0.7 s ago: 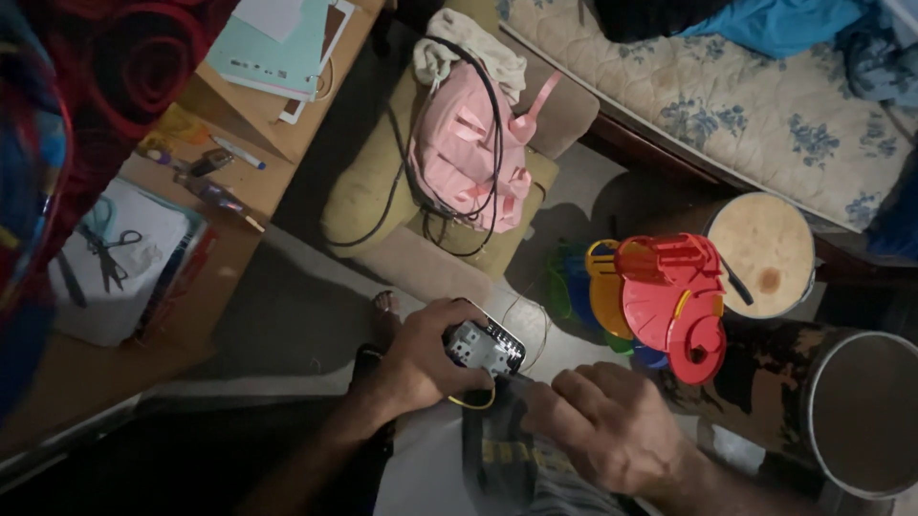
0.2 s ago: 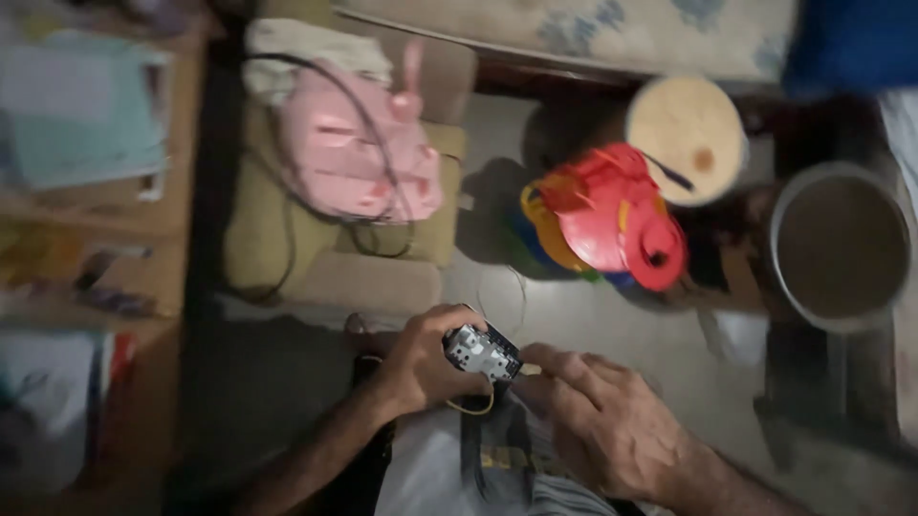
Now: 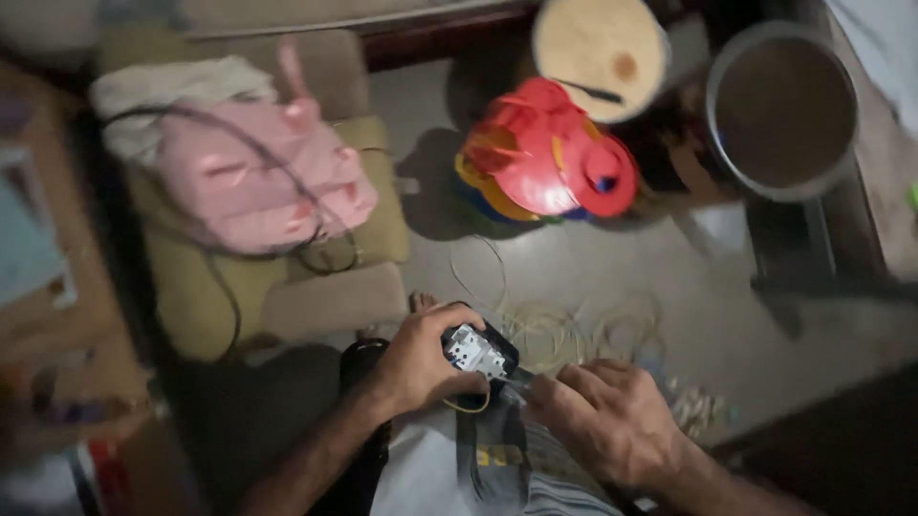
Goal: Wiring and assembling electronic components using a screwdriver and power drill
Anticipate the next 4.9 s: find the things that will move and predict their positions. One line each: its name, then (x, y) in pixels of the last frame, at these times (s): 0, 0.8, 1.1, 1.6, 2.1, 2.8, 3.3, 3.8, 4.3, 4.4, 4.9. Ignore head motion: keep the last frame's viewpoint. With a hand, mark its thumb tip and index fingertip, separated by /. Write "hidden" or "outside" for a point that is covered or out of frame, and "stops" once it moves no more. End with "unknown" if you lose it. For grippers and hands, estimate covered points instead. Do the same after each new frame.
black and white electrical socket with wires: (479, 351) (524, 420) (552, 425) (560, 417) (561, 416) (553, 425) (556, 444) (551, 447) (555, 455) stops
screwdriver: (528, 384) (569, 485) (599, 491) (607, 484) (600, 479) (590, 496) (572, 502) (555, 514) outside (556, 513) outside
left hand: (490, 388)/(482, 333) (504, 446)/(538, 406) (530, 455)/(565, 415) (545, 448)/(574, 405) (544, 447)/(575, 405) (537, 453)/(568, 415) (537, 462)/(571, 435) (532, 463)/(567, 436) (539, 471)/(568, 446) stops
right hand: (528, 412)/(535, 393) (561, 504)/(572, 497) outside/(592, 490) (587, 515)/(607, 477) outside/(595, 473) (583, 508)/outside outside/(564, 486) outside/(545, 501) outside/(551, 495) outside/(550, 495) outside/(551, 489)

